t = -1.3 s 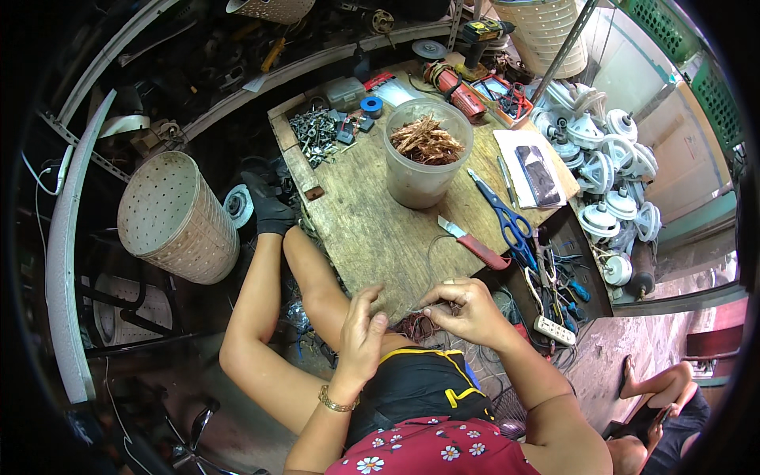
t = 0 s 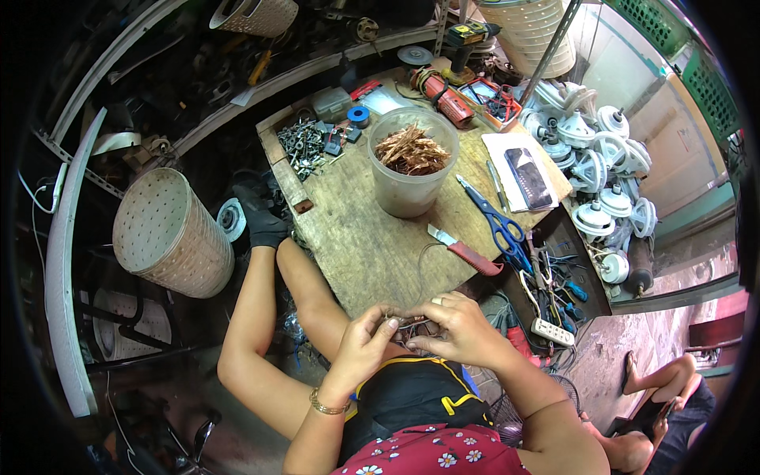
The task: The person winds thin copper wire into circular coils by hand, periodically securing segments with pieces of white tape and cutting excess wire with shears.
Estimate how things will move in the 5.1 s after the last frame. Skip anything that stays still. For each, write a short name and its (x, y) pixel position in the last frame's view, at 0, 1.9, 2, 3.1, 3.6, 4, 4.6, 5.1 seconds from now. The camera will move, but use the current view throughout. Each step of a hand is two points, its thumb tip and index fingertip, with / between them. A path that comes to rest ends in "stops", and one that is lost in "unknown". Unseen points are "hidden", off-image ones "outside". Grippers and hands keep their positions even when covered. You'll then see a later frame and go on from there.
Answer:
thin gray-sheathed copper wire: (404, 323) (425, 344) (426, 350) (408, 326) (391, 329) (399, 334) (396, 331) (453, 298)
left hand: (397, 322)/(404, 312) (428, 342)/(436, 354) (424, 346)/(434, 357) (401, 327)/(414, 316) (351, 312)/(359, 308) (357, 328)/(364, 325) (344, 354)/(343, 350) (341, 332)/(342, 305)
right hand: (416, 336)/(415, 320) (490, 263)/(496, 261) (503, 257)/(507, 256) (424, 330)/(426, 320) (446, 305)/(435, 307) (435, 307)/(435, 301) (454, 317)/(454, 311) (483, 290)/(483, 291)

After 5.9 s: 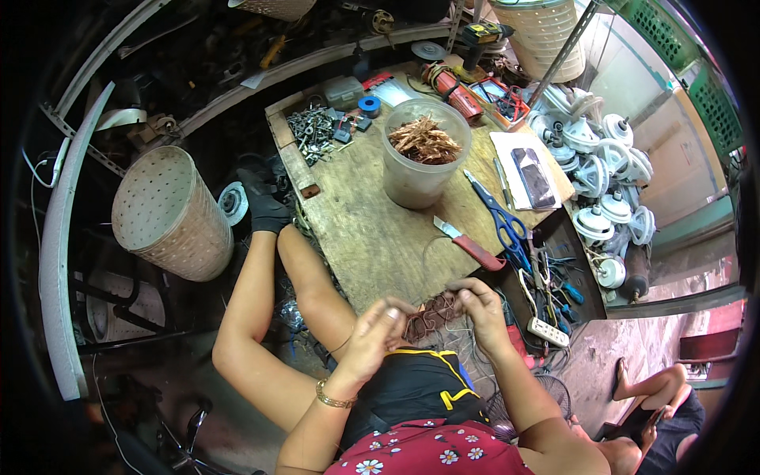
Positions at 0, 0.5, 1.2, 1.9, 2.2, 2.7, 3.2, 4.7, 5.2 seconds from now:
red-handled utility knife: (469, 243) (469, 243) (469, 243) (469, 243) (462, 240) (434, 334) (414, 344) (421, 347) (418, 348)
thin gray-sheathed copper wire: (425, 309) (422, 308) (424, 309) (418, 302) (404, 298) (402, 307) (398, 331) (397, 340) (402, 346)
left hand: (393, 308)/(410, 311) (409, 322)/(415, 323) (414, 322)/(420, 321) (401, 324)/(405, 326) (390, 320)/(393, 322) (386, 329)/(389, 328) (387, 341)/(386, 344) (387, 351)/(387, 354) (394, 355)/(392, 358)
right hand: (457, 298)/(447, 287) (444, 295)/(437, 295) (440, 303)/(434, 294) (455, 257)/(447, 254) (465, 249)/(470, 231) (427, 319)/(418, 315) (404, 343)/(399, 331) (412, 342)/(407, 339) (409, 346)/(406, 340)

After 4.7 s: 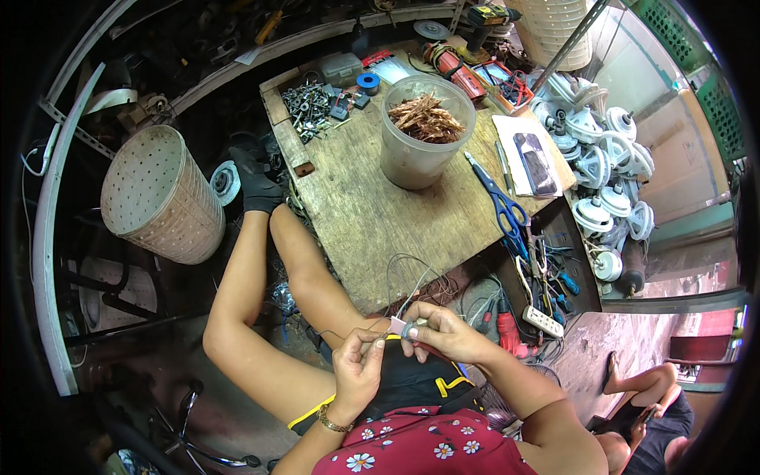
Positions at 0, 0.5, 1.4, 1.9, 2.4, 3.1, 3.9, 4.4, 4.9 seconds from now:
red-handled utility knife: (418, 335) (415, 337) (448, 310) (422, 328) (434, 317) (460, 208) stops
thin gray-sheathed copper wire: (393, 327) (398, 334) (404, 326) (402, 333) (400, 332) (406, 331) (394, 325) (404, 321) (455, 316)
left hand: (382, 339)/(382, 341) (389, 342)/(387, 345) (386, 354)/(386, 354) (390, 352)/(391, 353) (386, 362)/(385, 365) (385, 347)/(383, 345) (388, 327)/(382, 326) (400, 328)/(393, 326) (437, 351)/(437, 352)
right hand: (408, 330)/(403, 326) (405, 334)/(402, 327) (434, 298)/(428, 288) (413, 322)/(408, 317) (422, 309)/(416, 302) (453, 210)/(450, 191) (404, 326)/(402, 327) (416, 312)/(413, 313) (511, 232)/(507, 242)

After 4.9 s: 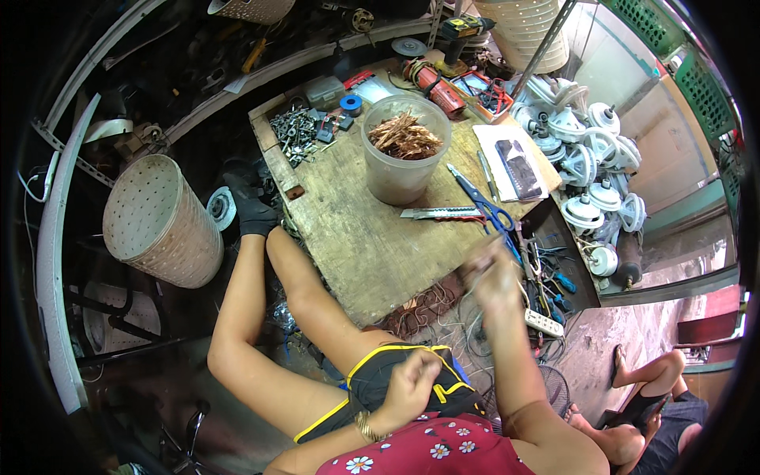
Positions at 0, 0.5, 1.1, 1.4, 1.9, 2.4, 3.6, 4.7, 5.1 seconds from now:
thin gray-sheathed copper wire: (445, 323) (384, 272) (322, 268) (312, 217) (277, 172) (340, 226) (366, 247) (398, 277) (397, 300)
left hand: (430, 358)/(430, 360) (350, 289)/(360, 296) (288, 203)/(301, 208) (317, 200)/(316, 205) (265, 151)/(275, 161) (318, 204)/(313, 201) (345, 267)/(356, 234) (396, 286)/(396, 284) (376, 326)/(375, 325)
right hand: (494, 238)/(491, 248) (421, 324)/(425, 305) (382, 287)/(371, 282) (455, 217)/(443, 225) (437, 225)/(443, 204) (345, 264)/(359, 218) (360, 244)/(361, 192) (447, 259)/(424, 255) (430, 266)/(414, 257)

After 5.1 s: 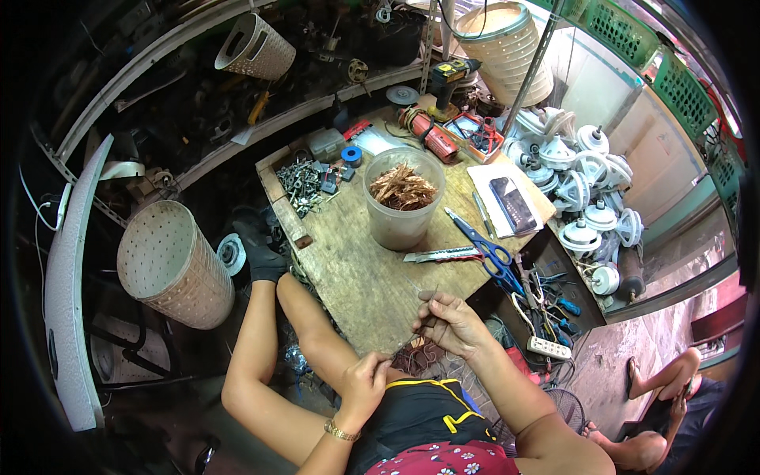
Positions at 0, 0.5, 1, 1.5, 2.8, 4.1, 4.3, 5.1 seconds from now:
red-handled utility knife: (444, 255) (444, 255) (444, 261) (403, 384) (406, 380) (407, 393) stops
thin gray-sheathed copper wire: (405, 337) (406, 334) (370, 333) (379, 379) (375, 367) (380, 380) (380, 383) (383, 389)
left hand: (386, 363)/(386, 362) (389, 383)/(389, 384) (379, 372)/(381, 372) (374, 384)/(377, 385) (380, 374)/(378, 375) (378, 387)/(387, 395) (375, 388)/(383, 397) (380, 397)/(382, 411)
right hand: (434, 305)/(419, 297) (433, 276)/(429, 269) (447, 271)/(444, 256) (389, 379)/(378, 372) (403, 384)/(404, 367) (386, 386)/(381, 380) stops

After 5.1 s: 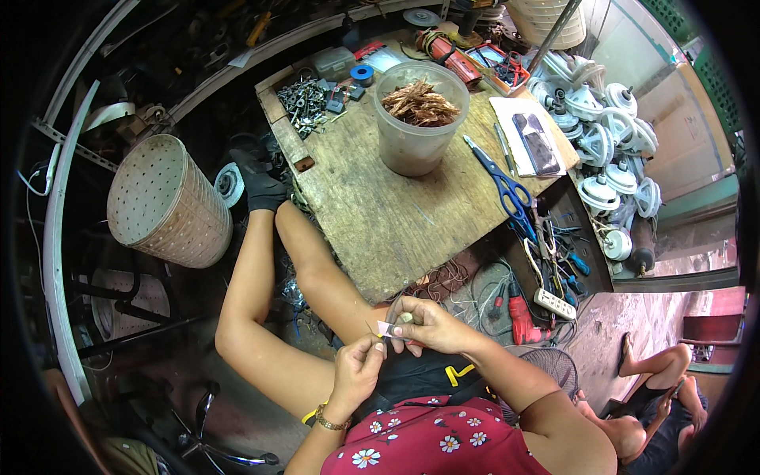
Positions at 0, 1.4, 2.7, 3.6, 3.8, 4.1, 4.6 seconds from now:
red-handled utility knife: (410, 336) (442, 297) (421, 324) (422, 326) (422, 328) (424, 325) (438, 313)
thin gray-sheathed copper wire: (384, 334) (418, 295) (398, 319) (400, 322) (399, 324) (401, 323) (410, 324)
left hand: (381, 343)/(381, 358) (388, 338)/(387, 321) (394, 332)/(396, 328) (396, 335)/(399, 338) (395, 333)/(397, 340) (399, 336)/(399, 342) (401, 346)/(404, 352)
right hand: (391, 328)/(388, 325) (427, 277)/(426, 277) (403, 316)/(398, 313) (407, 319)/(402, 314) (406, 322)/(402, 319) (407, 316)/(404, 314) (422, 298)/(419, 298)

